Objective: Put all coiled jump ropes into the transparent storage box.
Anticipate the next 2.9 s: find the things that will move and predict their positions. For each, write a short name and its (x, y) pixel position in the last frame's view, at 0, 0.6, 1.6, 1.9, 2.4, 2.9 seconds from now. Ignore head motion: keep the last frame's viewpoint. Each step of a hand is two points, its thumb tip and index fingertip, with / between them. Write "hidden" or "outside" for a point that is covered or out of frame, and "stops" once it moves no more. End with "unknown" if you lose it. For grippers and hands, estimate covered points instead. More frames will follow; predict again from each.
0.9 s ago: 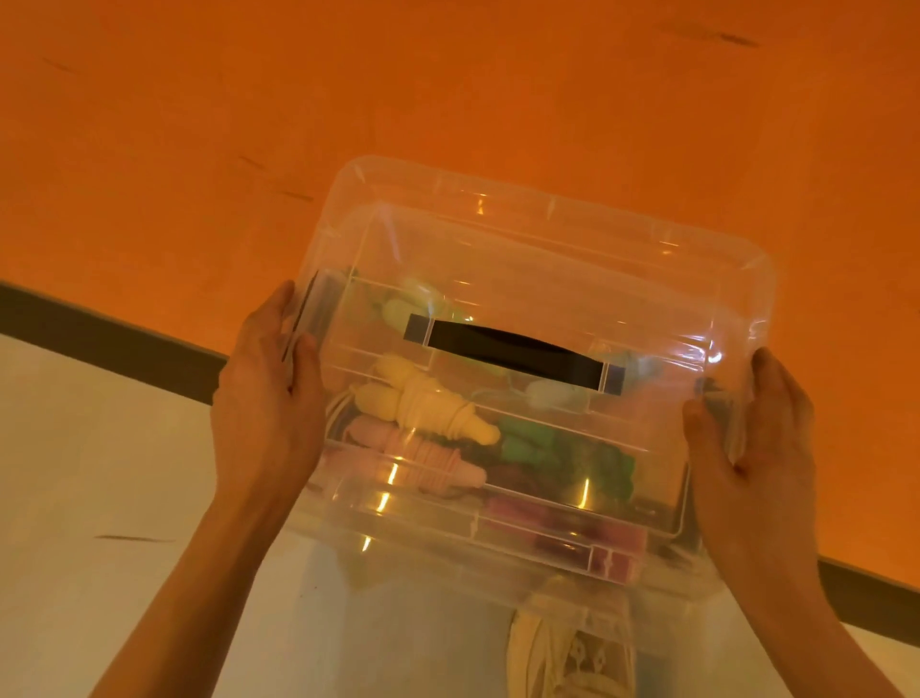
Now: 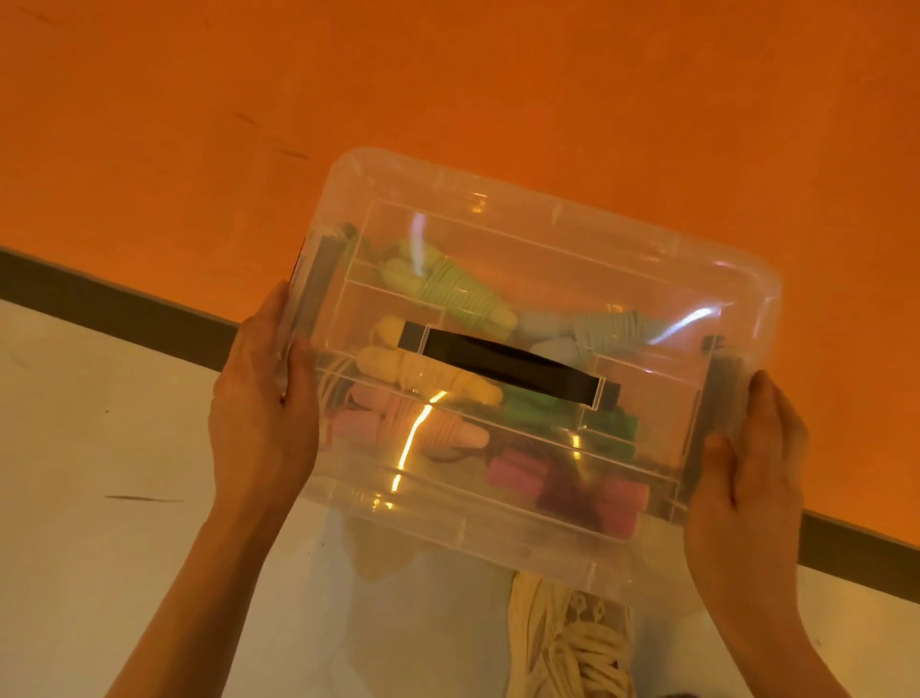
black box latch: (316, 292) (316, 292) (283, 277) stops
black box latch: (716, 414) (716, 414) (716, 414) (716, 414) (753, 412) (765, 409)
left hand: (302, 335)/(277, 281) (310, 304)/(284, 265) (319, 295)/(288, 274) (314, 296)/(288, 274) (316, 297)/(287, 264) (317, 296)/(283, 261)
right hand: (717, 429)/(757, 362) (719, 426)/(759, 365) (728, 421)/(768, 367) (728, 421)/(766, 371) (722, 401)/(702, 396) (710, 405)/(709, 411)

